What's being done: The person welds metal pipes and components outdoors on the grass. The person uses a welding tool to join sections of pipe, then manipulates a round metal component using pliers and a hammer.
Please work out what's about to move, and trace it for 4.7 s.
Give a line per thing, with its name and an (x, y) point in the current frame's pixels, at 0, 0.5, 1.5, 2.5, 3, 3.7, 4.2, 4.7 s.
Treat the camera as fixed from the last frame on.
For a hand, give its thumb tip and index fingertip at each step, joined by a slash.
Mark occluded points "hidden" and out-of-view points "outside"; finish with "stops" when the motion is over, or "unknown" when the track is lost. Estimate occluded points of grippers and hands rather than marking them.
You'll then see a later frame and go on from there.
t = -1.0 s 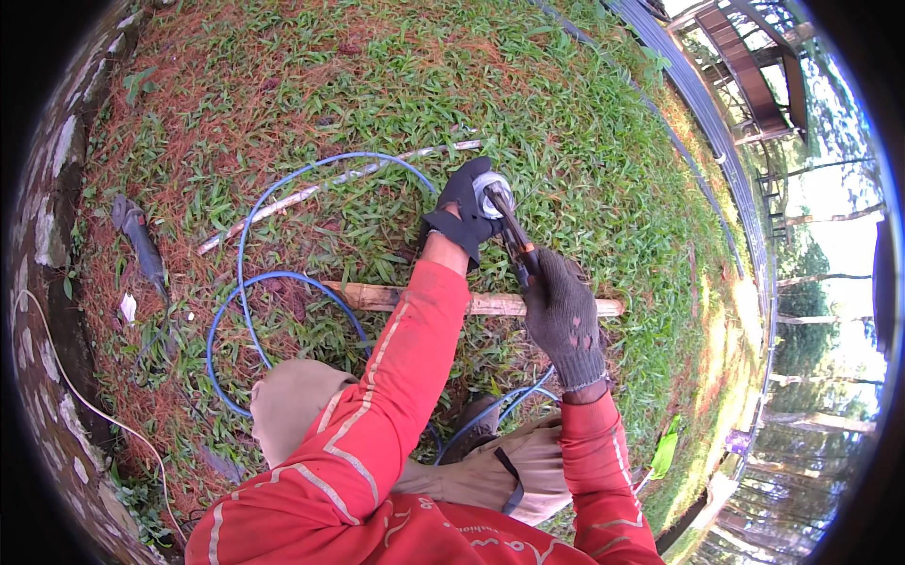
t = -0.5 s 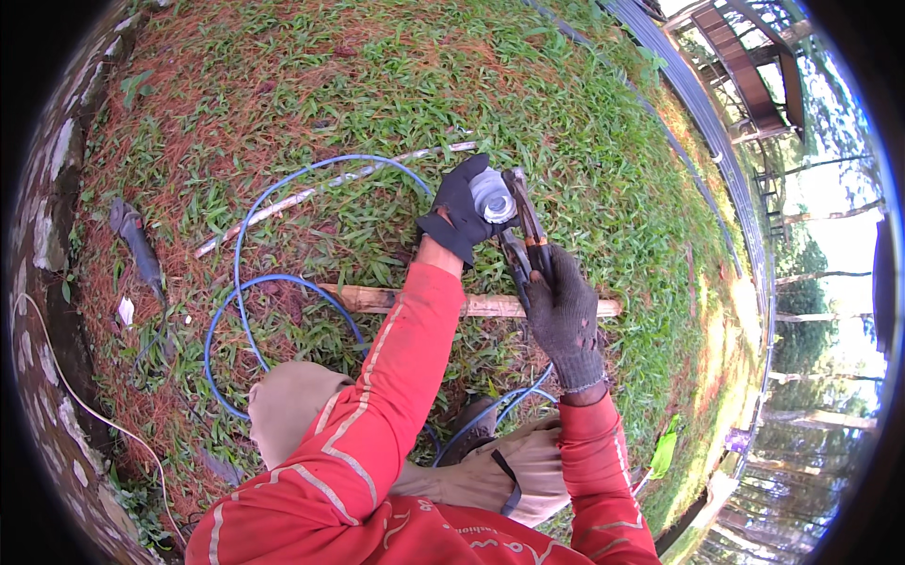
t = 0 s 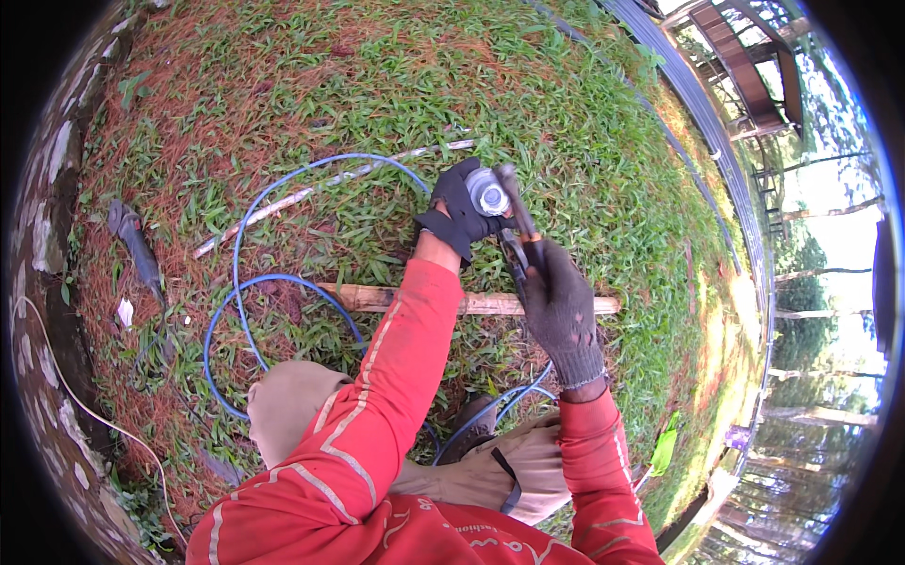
round silver metal component: (488, 192) (499, 207) (500, 203) (500, 200) (504, 202) (505, 201) (495, 199) (494, 197)
pincer pliers with black and orange handles: (526, 226) (534, 242) (544, 234) (552, 225) (529, 242) (565, 228) (571, 221) (583, 220)
left hand: (507, 188)/(508, 188) (527, 203)/(513, 188) (486, 162)/(509, 177) (493, 165)/(504, 178) (490, 163)/(499, 176) (487, 161)/(506, 173) (475, 159)/(499, 176) (477, 160)/(500, 175)
right hand: (544, 274)/(551, 243) (548, 280)/(550, 253) (546, 276)/(553, 255) (546, 276)/(555, 246) (542, 281)/(544, 250) (556, 275)/(567, 249) (566, 267)/(573, 246) (565, 267)/(573, 250)

